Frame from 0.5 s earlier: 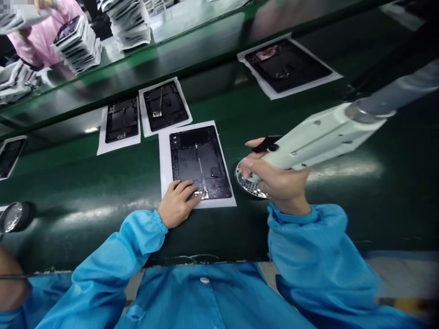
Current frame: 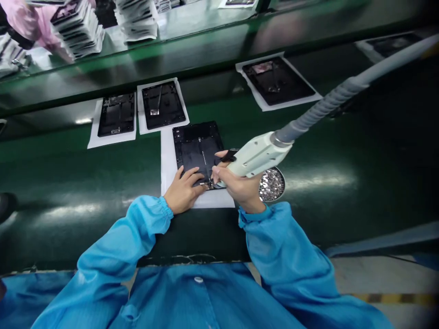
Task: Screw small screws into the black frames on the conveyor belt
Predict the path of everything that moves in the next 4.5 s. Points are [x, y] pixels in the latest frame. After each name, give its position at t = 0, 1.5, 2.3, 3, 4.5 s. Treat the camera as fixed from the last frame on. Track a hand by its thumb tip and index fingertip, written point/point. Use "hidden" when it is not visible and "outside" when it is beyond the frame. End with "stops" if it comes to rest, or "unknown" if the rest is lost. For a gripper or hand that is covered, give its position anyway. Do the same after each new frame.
white electric screwdriver: [257, 155] [304, 132] [320, 136] [233, 160] [301, 161]
black tablet frame on white sheet: [200, 155] [202, 162] [203, 155] [199, 151] [199, 169]
left hand: [202, 191]/[207, 188] [194, 200]/[202, 197] [198, 190]/[199, 182] [199, 189]/[203, 181] [174, 181]/[167, 189]
right hand: [213, 166]/[217, 160] [247, 145]/[254, 137] [240, 151]/[248, 140] [197, 172]/[200, 164] [238, 166]/[245, 156]

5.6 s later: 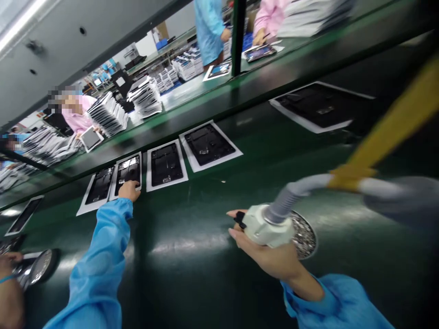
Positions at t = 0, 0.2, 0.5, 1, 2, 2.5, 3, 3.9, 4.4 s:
white electric screwdriver: [266, 226] [273, 228] [276, 226] [274, 223] [338, 188] [290, 178] [290, 176] [315, 181] [270, 202]
black tablet frame on white sheet: [128, 174] [127, 175] [124, 175] [127, 185] [203, 214] [205, 213] [207, 213] [208, 212] [205, 205]
left hand: [138, 190]/[140, 184] [127, 195]/[131, 188] [125, 194]/[130, 188] [130, 200]/[133, 193] [211, 253]/[213, 250] [196, 221]/[195, 223] [201, 225]/[204, 225] [216, 243]/[213, 243] [216, 241]/[220, 239]
right hand: [230, 227]/[228, 215] [231, 229]/[230, 217] [232, 228]/[234, 216] [231, 230]/[232, 216] [267, 196]/[274, 189] [249, 188]/[252, 180] [250, 188]/[254, 183] [252, 192]/[262, 189] [222, 217]/[225, 204]

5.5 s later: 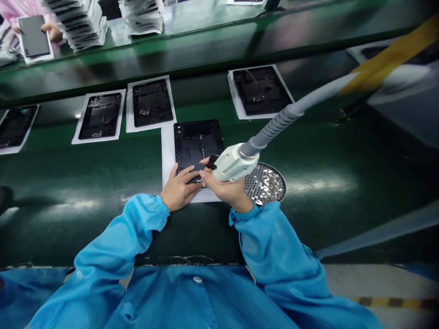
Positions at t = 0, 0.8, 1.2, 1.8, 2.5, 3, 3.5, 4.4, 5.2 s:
white electric screwdriver: [235, 163] [310, 127] [300, 129] [244, 148] [231, 159] [312, 152] [295, 164] [248, 172] [244, 173]
black tablet frame on white sheet: [199, 151] [208, 158] [213, 157] [199, 151] [194, 151] [197, 162] [189, 154] [150, 91] [150, 91]
black tablet frame on white sheet: [152, 102] [152, 102] [152, 102] [152, 102] [152, 102] [152, 102] [152, 102] [103, 105] [99, 118]
left hand: [199, 189]/[204, 186] [197, 195]/[199, 189] [197, 195]/[200, 189] [198, 187]/[199, 179] [200, 189]/[199, 183] [180, 183]/[174, 181] [158, 168]/[151, 175] [113, 139]/[116, 131] [109, 147]/[108, 146]
right hand: [199, 172]/[202, 163] [251, 140]/[260, 133] [250, 140]/[254, 135] [205, 161]/[207, 152] [194, 171]/[197, 162] [239, 161]/[250, 148] [236, 168]/[244, 162] [218, 174]/[219, 167] [217, 176]/[216, 169]

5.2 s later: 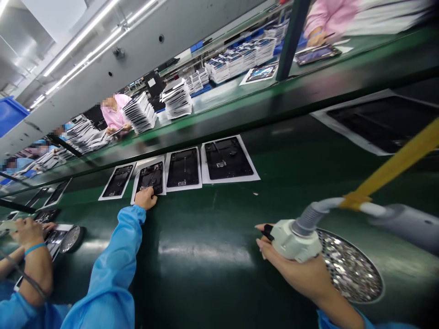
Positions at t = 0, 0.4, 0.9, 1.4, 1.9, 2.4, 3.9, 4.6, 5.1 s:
white electric screwdriver: [294, 240] [285, 239] [363, 229] [401, 218] [392, 217] [381, 215] [384, 231] [286, 229] [381, 215]
black tablet frame on white sheet: [150, 178] [155, 185] [221, 222] [236, 222] [237, 215] [242, 217] [241, 216] [238, 208] [240, 210]
left hand: [153, 196]/[153, 195] [153, 204]/[154, 202] [224, 250]/[222, 253] [238, 262]/[234, 258] [226, 255]/[226, 258] [229, 235]/[232, 236] [244, 256]/[248, 251] [245, 251]/[253, 249] [244, 248]/[246, 238]
right hand: [257, 239]/[255, 229] [251, 238]/[250, 228] [281, 223]/[293, 216] [307, 213]/[317, 207] [310, 213]/[318, 207] [307, 214]/[313, 209] [282, 225]/[293, 217] [239, 231]/[244, 223] [281, 213]/[290, 207]

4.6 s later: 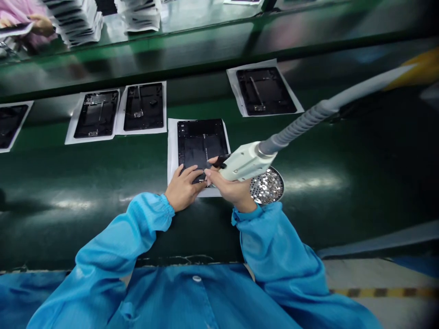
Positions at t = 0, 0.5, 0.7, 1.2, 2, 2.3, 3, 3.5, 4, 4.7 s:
white electric screwdriver: [246, 162] [326, 136] [335, 126] [312, 127] [272, 149] [240, 156] [292, 146] [256, 164] [230, 165] [229, 162]
black tablet frame on white sheet: [203, 151] [206, 152] [205, 153] [208, 151] [205, 152] [203, 151] [199, 155] [159, 117] [151, 102] [141, 85]
black tablet frame on white sheet: [144, 107] [144, 107] [144, 107] [144, 107] [144, 107] [144, 107] [144, 107] [144, 107] [144, 107] [86, 107]
left hand: [202, 187]/[208, 186] [202, 186]/[203, 178] [201, 186]/[201, 177] [200, 186]/[200, 177] [199, 188]/[200, 179] [200, 189]/[202, 180] [183, 168]/[169, 176] [148, 143]/[141, 144] unknown
right hand: [205, 170]/[210, 162] [246, 147]/[255, 141] [265, 137]/[277, 130] [258, 137]/[265, 132] [218, 158]/[222, 149] [199, 166]/[202, 158] [225, 156]/[231, 150] [214, 168]/[221, 162] [204, 167]/[204, 160] [203, 167]/[204, 163]

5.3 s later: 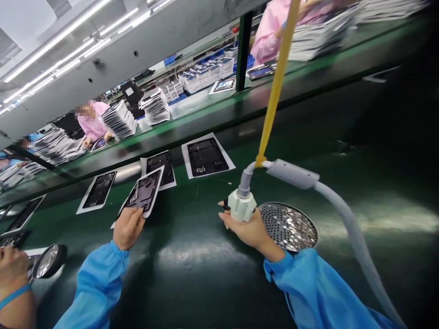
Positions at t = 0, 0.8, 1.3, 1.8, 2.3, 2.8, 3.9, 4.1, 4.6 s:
white electric screwdriver: [241, 205] [331, 185] [304, 182] [287, 181] [286, 181] [317, 185] [323, 188] [324, 188] [308, 192]
black tablet frame on white sheet: [143, 193] [211, 213] [215, 214] [223, 216] [223, 218] [225, 220] [223, 218] [221, 218] [218, 206]
left hand: [140, 215]/[145, 209] [231, 255]/[227, 251] [217, 259]/[221, 255] [231, 262]/[237, 264] [229, 260]/[235, 258] [216, 224]/[211, 226] [233, 253]/[236, 254] [229, 255]/[233, 256] [229, 244]/[235, 238]
right hand: [218, 212]/[219, 209] [269, 196]/[279, 192] [258, 190]/[262, 184] [252, 190]/[255, 185] [251, 191]/[256, 186] [258, 196]/[265, 189] [258, 198]/[268, 195] [257, 198]/[267, 195] [246, 204]/[253, 197]

